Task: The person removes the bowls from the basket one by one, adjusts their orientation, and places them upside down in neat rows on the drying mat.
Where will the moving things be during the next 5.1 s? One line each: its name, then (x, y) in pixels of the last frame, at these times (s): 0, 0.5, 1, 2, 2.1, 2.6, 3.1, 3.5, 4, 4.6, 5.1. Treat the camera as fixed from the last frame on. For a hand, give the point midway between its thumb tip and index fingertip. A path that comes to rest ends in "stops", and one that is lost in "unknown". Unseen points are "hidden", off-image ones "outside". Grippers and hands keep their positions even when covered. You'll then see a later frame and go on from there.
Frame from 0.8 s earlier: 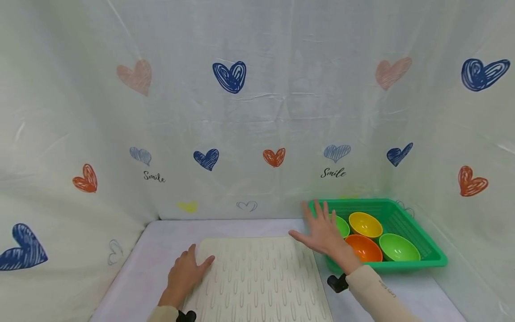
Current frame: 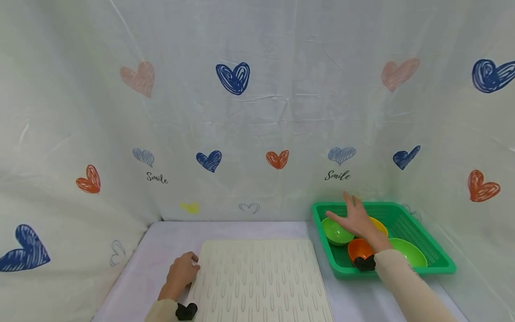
green plastic bowl: (337, 231) (337, 231) (337, 231) (336, 229) (336, 229) (335, 216) (324, 212) (310, 217) (291, 226) (274, 247) (268, 257)
right hand: (336, 204) (335, 213) (334, 220) (330, 230) (331, 229) (331, 217) (318, 214) (305, 217) (284, 228) (266, 249) (260, 259)

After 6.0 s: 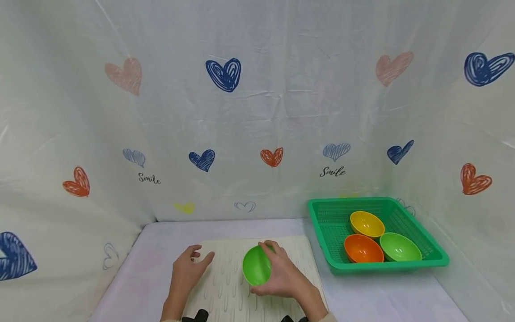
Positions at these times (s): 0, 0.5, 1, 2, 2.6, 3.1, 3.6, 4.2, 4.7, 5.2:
green plastic bowl: (258, 266) (258, 266) (260, 267) (261, 264) (258, 258) (259, 272) (260, 279) (260, 280) (247, 281) (225, 273)
left hand: (204, 252) (237, 256) (249, 271) (249, 263) (255, 264) (255, 284) (258, 294) (248, 284) (239, 285) (218, 275)
right hand: (251, 268) (251, 269) (253, 270) (254, 264) (267, 251) (262, 267) (260, 279) (261, 281) (249, 284) (226, 273)

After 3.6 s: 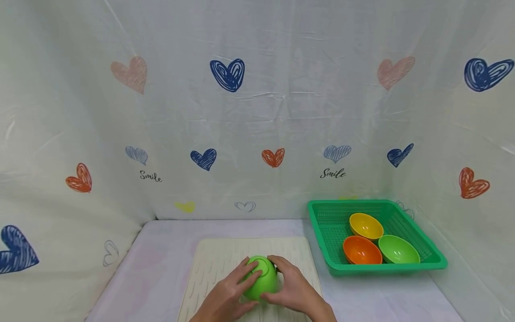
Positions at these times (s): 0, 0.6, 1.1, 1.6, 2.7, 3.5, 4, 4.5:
green plastic bowl: (259, 278) (259, 279) (247, 280) (225, 272) (213, 259) stops
left hand: (257, 293) (247, 283) (239, 284) (217, 274) (204, 260) (203, 260) (188, 259) (186, 271)
right hand: (260, 279) (260, 280) (248, 283) (225, 272) (212, 259) stops

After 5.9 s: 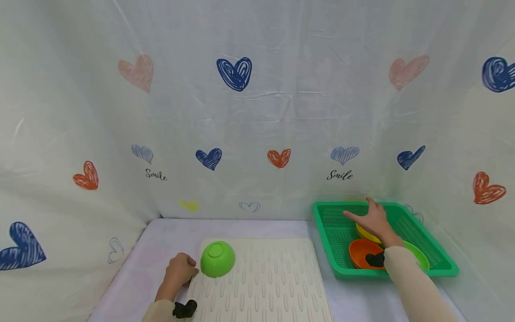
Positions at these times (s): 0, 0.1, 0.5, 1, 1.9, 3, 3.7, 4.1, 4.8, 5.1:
yellow plastic bowl: (371, 231) (371, 231) (371, 231) (369, 228) (368, 221) (327, 224) (295, 239) (282, 248) (269, 253) (267, 254)
left hand: (191, 273) (190, 273) (191, 274) (191, 273) (191, 274) (191, 275) (191, 273) (191, 273) (188, 260) (208, 249)
right hand: (357, 206) (363, 209) (374, 219) (372, 228) (369, 218) (324, 223) (291, 239) (278, 248) (264, 253) (262, 255)

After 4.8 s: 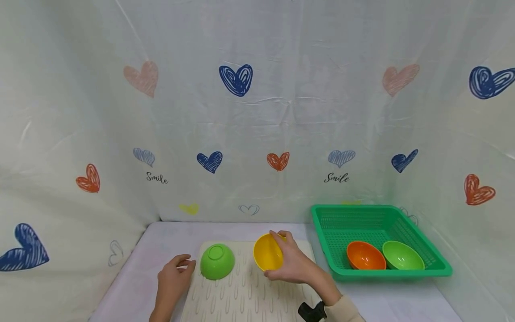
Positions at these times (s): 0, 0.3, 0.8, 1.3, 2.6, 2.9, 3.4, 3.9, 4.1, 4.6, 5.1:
yellow plastic bowl: (270, 253) (267, 254) (263, 257) (261, 260) (258, 258) (255, 254) (257, 256) (261, 257) (261, 257) (259, 260) (257, 263)
left hand: (188, 261) (209, 250) (240, 257) (249, 262) (246, 254) (249, 257) (255, 265) (260, 269) (255, 262) (251, 265) (248, 269)
right hand: (264, 254) (261, 256) (258, 258) (256, 261) (256, 253) (261, 246) (262, 248) (259, 257) (260, 256) (259, 261) (256, 264)

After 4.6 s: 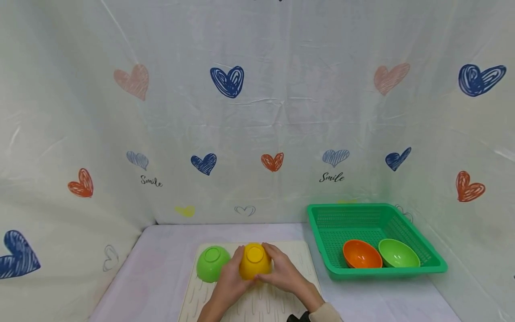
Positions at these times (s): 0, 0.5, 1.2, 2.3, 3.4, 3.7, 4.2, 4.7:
left hand: (247, 266) (244, 270) (244, 268) (178, 256) (186, 288) stops
right hand: (255, 262) (252, 265) (252, 263) (250, 263) (252, 258) (265, 230) (309, 203) (335, 209)

